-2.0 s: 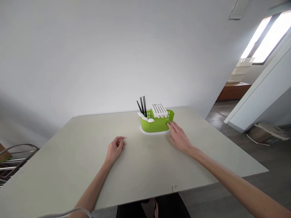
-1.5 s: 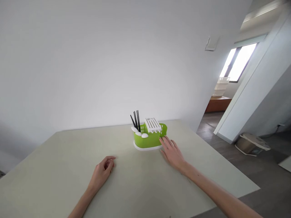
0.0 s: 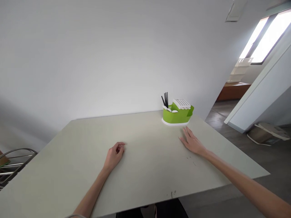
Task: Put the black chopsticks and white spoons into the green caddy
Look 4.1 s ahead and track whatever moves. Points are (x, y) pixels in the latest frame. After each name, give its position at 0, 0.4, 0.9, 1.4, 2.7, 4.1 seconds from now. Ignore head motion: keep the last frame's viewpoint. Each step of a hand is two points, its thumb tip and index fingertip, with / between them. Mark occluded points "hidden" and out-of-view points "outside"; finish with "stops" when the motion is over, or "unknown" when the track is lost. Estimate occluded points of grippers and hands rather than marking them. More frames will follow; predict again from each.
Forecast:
left hand: (123, 147)/(125, 147) (123, 160)/(125, 160) (125, 171)/(126, 169) (124, 171)/(125, 169) (123, 171)/(124, 170) (123, 171)/(123, 171)
right hand: (181, 137)/(183, 129) (180, 152)/(179, 142) (179, 159)/(177, 147) (178, 158)/(178, 145) (178, 159)/(178, 146) (183, 127)/(185, 117)

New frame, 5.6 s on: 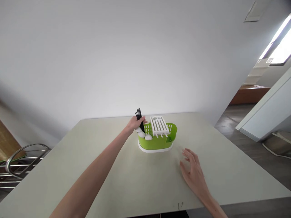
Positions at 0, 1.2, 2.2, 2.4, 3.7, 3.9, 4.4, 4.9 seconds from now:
bunch of black chopsticks: (140, 121) (102, 147) (93, 160) (92, 162) (106, 154) stops
bunch of white spoons: (143, 134) (143, 134) (143, 134) (143, 134) (144, 126) (145, 126) (148, 126) (127, 112)
left hand: (148, 116)/(145, 121) (103, 150)/(104, 149) (102, 155)/(98, 150) (98, 160)/(97, 152) (148, 123)/(147, 125) (149, 122)/(146, 124) (148, 116)/(145, 119) (115, 95)/(118, 105)
right hand: (182, 162)/(182, 152) (185, 167)/(182, 163) (186, 167)/(183, 164) (186, 167)/(183, 164) stops

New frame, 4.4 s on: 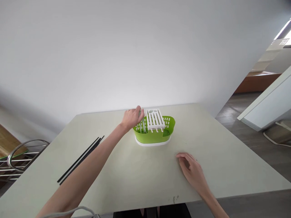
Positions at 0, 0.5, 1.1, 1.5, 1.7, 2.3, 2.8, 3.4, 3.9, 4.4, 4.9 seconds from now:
green utensil caddy: (154, 131) (154, 131) (154, 131) (154, 131) (154, 131) (154, 132) (148, 126) (110, 122) (101, 124) stops
bunch of white spoons: (142, 122) (118, 108) (96, 159) (98, 159) (99, 157) stops
left hand: (142, 110)/(140, 114) (103, 88)/(108, 99) (105, 136)/(99, 144) (107, 137)/(102, 146) (109, 137)/(104, 145) (141, 129)/(141, 121) (150, 122)/(153, 113) (109, 114)/(110, 109) (124, 151)/(129, 144) (135, 185)/(141, 170) (106, 141)/(109, 129)

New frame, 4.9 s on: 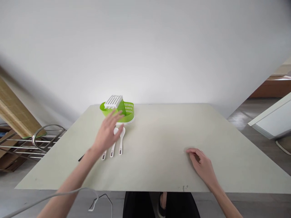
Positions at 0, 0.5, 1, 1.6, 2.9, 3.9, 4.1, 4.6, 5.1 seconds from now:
green utensil caddy: (117, 111) (119, 111) (132, 110) (168, 112) stops
pair of black chopsticks: hidden hidden hidden hidden (94, 147) (91, 134) (106, 129) (157, 148) (156, 160)
left hand: (124, 127)/(126, 117) (117, 110)/(115, 103) (132, 107)/(132, 102) (173, 111)/(175, 101) (94, 147)/(92, 149) (92, 140)/(87, 145) (108, 136)/(106, 140) (156, 153)/(152, 159) (149, 139)/(146, 139)
right hand: (191, 154)/(187, 153) (191, 153)/(187, 153) (190, 153)/(186, 153) (192, 152)/(187, 152) (191, 154)/(187, 154) (191, 154)/(187, 154) (187, 154)/(183, 154) (160, 142)/(153, 145) (154, 150)/(153, 162)

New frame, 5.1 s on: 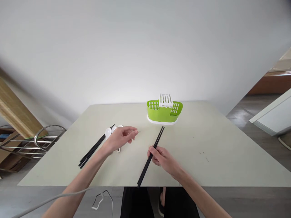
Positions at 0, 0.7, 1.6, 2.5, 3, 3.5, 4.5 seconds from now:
bunch of black chopsticks: (95, 148) (95, 148) (95, 148) (95, 148) (105, 137) (120, 140) (152, 145)
pair of black chopsticks: (151, 156) (150, 147) (149, 90) (147, 146) (144, 146) stops
left hand: (143, 136)/(142, 136) (147, 124)/(141, 131) (135, 82)/(133, 88) (148, 131)/(145, 135) (110, 137)/(106, 136) unknown
right hand: (149, 146)/(148, 158) (151, 172)/(155, 190) (174, 123)/(172, 112) (178, 142)/(175, 135) (178, 143)/(175, 138) (178, 143)/(176, 138) (176, 143)/(172, 138)

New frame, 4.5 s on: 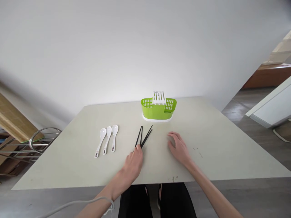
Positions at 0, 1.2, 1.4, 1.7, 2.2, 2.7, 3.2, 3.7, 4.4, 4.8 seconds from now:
bunch of white spoons: (107, 139) (107, 139) (108, 135) (107, 136) (109, 135) (124, 133) (168, 140) (168, 138) (167, 144) (166, 145)
left hand: (137, 160)/(141, 152) (119, 140)/(109, 133) (118, 142)/(103, 135) (113, 142)/(102, 138) (110, 140)/(105, 143) (126, 140)/(124, 143) (167, 147)/(164, 149) (164, 142)/(160, 143) (163, 144)/(161, 145) (154, 115)/(152, 107)
right hand: (169, 141)/(166, 136) (143, 157)/(146, 141) (144, 151)/(147, 137) (146, 148)/(148, 134) (147, 149)/(149, 135) (152, 146)/(150, 140) (175, 134)/(172, 130) (176, 131)/(173, 128) (178, 135)/(174, 131) (186, 138)/(185, 134)

